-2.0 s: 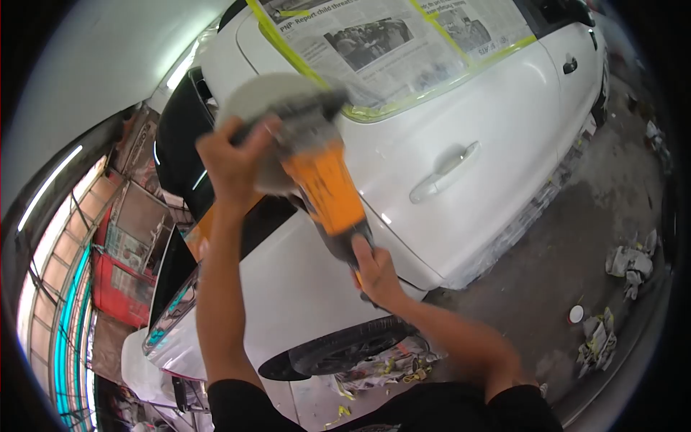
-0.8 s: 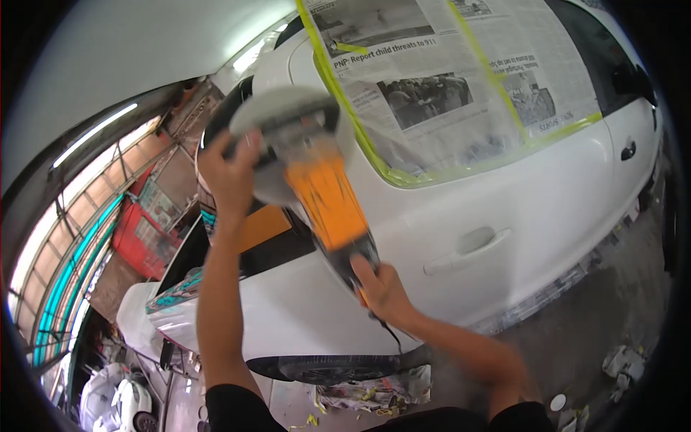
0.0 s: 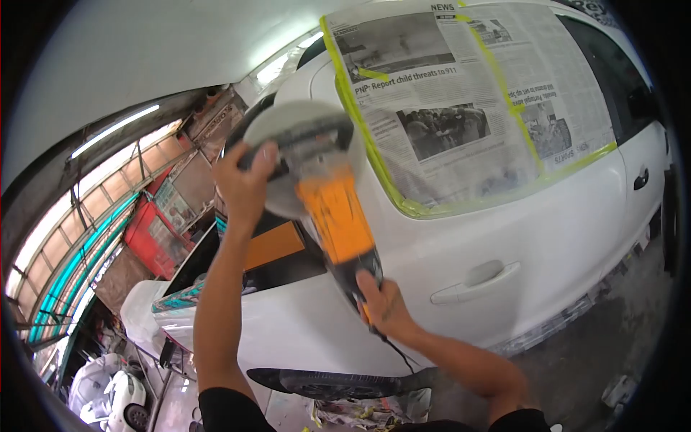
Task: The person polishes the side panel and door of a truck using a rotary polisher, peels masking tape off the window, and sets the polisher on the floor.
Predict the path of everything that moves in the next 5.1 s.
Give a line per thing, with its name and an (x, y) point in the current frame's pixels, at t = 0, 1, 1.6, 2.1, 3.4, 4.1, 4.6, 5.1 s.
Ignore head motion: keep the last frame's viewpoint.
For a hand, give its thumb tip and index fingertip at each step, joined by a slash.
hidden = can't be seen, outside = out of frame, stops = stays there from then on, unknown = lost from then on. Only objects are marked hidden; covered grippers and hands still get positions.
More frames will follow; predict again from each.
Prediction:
orange rotary polisher: (324, 188) (346, 243) (359, 272) (325, 215) (327, 237) (301, 208) (275, 193) (283, 164)
left hand: (272, 144)/(254, 148) (307, 238)/(280, 230) (338, 286)/(308, 273) (277, 188)/(263, 191) (271, 244)/(273, 246) (243, 202)/(255, 210) (221, 209)/(244, 212) (216, 198)/(238, 200)
right hand: (361, 269)/(365, 302) (380, 322)/(384, 343) (384, 349)/(384, 363) (354, 291)/(357, 312) (421, 300)/(445, 318) (403, 234)/(437, 275) (344, 207)/(416, 233) (391, 136)/(446, 103)

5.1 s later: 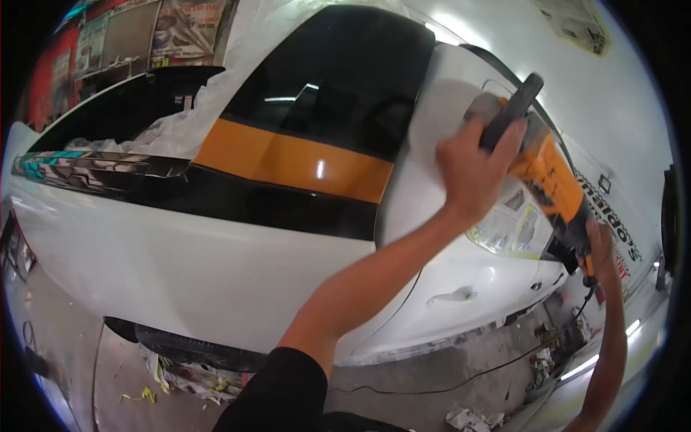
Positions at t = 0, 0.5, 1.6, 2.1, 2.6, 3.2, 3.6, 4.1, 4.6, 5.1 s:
orange rotary polisher: (523, 157) (525, 172) (544, 80) (530, 154) (518, 117) (486, 225) (487, 230) (458, 239) (521, 137) (492, 245)
left hand: (515, 125)/(495, 139) (518, 165)/(498, 178) (531, 23)/(517, 38) (524, 153)/(508, 173) (488, 97)/(481, 130) (452, 267)/(436, 294) (449, 263)/(434, 290) (420, 276)/(419, 291) (486, 133)/(477, 146) (474, 284)/(460, 291)
right hand: (586, 230)/(591, 230) (589, 234)/(591, 243) (607, 120)/(598, 144) (605, 190)/(605, 223) (609, 147)/(616, 186) (586, 247)/(599, 235) (582, 258)/(595, 255) (576, 244)/(600, 244) (610, 175)/(616, 213) (566, 274)/(574, 274)

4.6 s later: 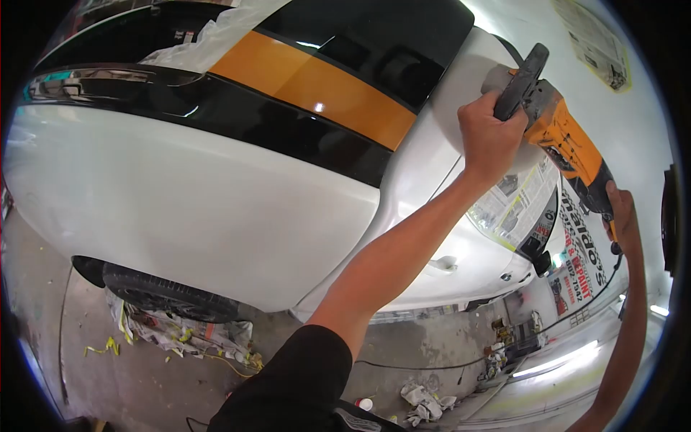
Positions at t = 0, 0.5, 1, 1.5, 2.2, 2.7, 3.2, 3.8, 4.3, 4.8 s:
orange rotary polisher: (542, 121) (497, 211) (507, 194) (552, 125) (528, 171) (559, 96) (561, 114) (503, 198) (531, 141) (494, 190)
left hand: (520, 105)/(508, 115) (485, 240)/(471, 245) (493, 214)/(477, 221) (542, 109)/(533, 104) (530, 173)/(516, 174) (557, 58)/(548, 55) (575, 83)/(555, 70) (535, 212)/(512, 192) (575, 127)/(546, 104) (536, 183)/(527, 163)
right hand: (609, 179)/(608, 214) (558, 255)/(561, 261) (569, 242)/(566, 257) (599, 185)/(596, 214) (581, 218)/(578, 230) (605, 150)/(595, 181) (589, 167)/(573, 189) (521, 261)/(498, 279) (526, 213)/(498, 234) (434, 261)/(412, 283)

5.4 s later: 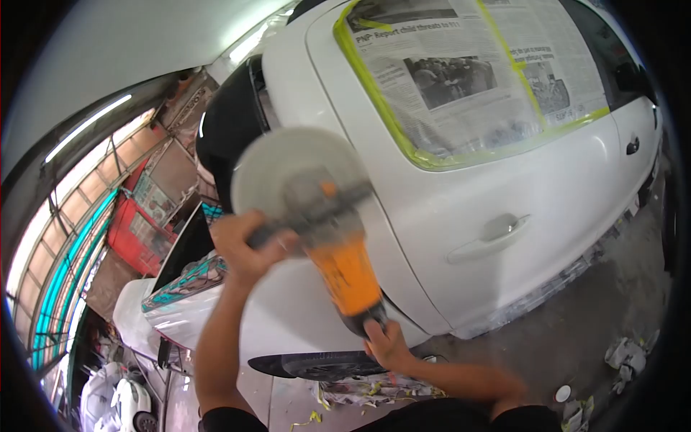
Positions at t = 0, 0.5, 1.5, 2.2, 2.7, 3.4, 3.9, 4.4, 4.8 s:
orange rotary polisher: (329, 238) (258, 106) (268, 130) (369, 238) (332, 246) (334, 250) (385, 250) (332, 252) (332, 263)
left hand: (296, 233)/(265, 221) (205, 52)/(200, 73) (215, 73)/(205, 80) (391, 281)/(364, 249) (332, 294)/(308, 269) (335, 300)/(305, 274) (436, 273)/(409, 229) (332, 280)/(297, 258) (310, 306)/(276, 292)
right hand: (364, 317)/(367, 337) (294, 179)/(306, 224) (306, 208)/(313, 250) (331, 321)/(317, 324) (289, 329)/(279, 329) (304, 333)/(293, 334) (356, 300)/(332, 297) (330, 329)/(315, 335) (380, 338)/(368, 347)

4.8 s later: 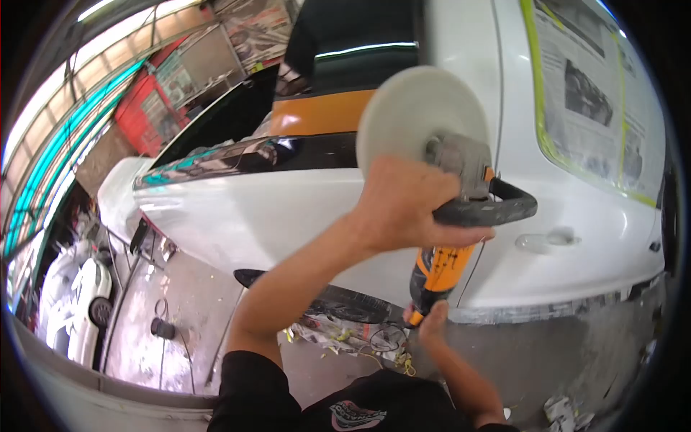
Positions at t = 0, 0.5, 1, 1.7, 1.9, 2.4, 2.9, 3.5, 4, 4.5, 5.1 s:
orange rotary polisher: (451, 194) (316, 223) (457, 238) (494, 240) (532, 208) (535, 226) (537, 201) (520, 169) (533, 158) (517, 38) (519, 47)
left hand: (473, 237)/(427, 204) (253, 231)/(255, 231) (424, 248)/(410, 249) (477, 266)/(449, 260) (533, 228)/(511, 224) (531, 247)/(511, 248) (509, 236)/(496, 237) (459, 228)/(462, 224) (463, 206)/(460, 203) (452, 55)/(454, 85) (446, 59)/(462, 87)
right hand: (440, 294)/(413, 299) (384, 300)/(400, 308) (520, 338)/(518, 354) (553, 322)/(552, 335) (600, 298)/(597, 303) (609, 291)/(606, 312) (625, 274)/(635, 292) unknown

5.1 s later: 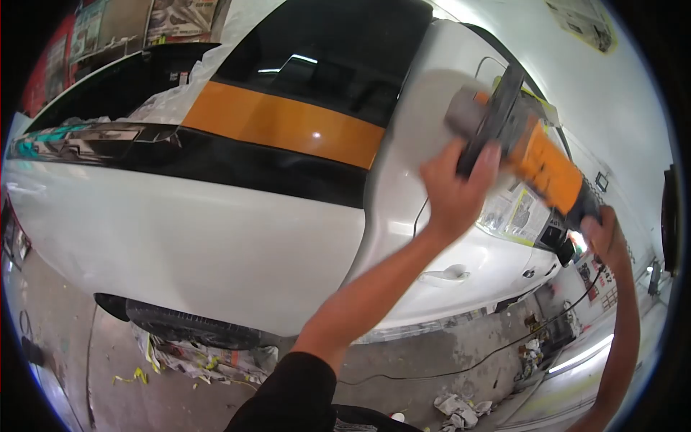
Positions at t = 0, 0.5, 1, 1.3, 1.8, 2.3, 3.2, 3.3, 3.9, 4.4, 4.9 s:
orange rotary polisher: (514, 143) (471, 236) (488, 201) (489, 203) (479, 236) (480, 233) (473, 252) (457, 258) (524, 166) (512, 189) (493, 196)
left hand: (492, 143)/(479, 164) (451, 286)/(437, 287) (470, 236)/(449, 249) (471, 241)/(448, 256) (453, 280)/(441, 288) (465, 271)/(441, 279) (496, 263)/(473, 254) (484, 286)/(472, 269) (548, 107)/(527, 82) (555, 167)/(542, 135) (518, 150)/(507, 122)
right hand: (585, 220)/(591, 218) (558, 275)/(567, 253) (567, 255)/(578, 247) (568, 262)/(578, 240) (557, 276)/(565, 264) (548, 289)/(557, 262) (467, 324)/(462, 329) (443, 341)/(438, 343) (488, 235)/(466, 264) (452, 265)/(438, 291) (455, 280)/(441, 303)

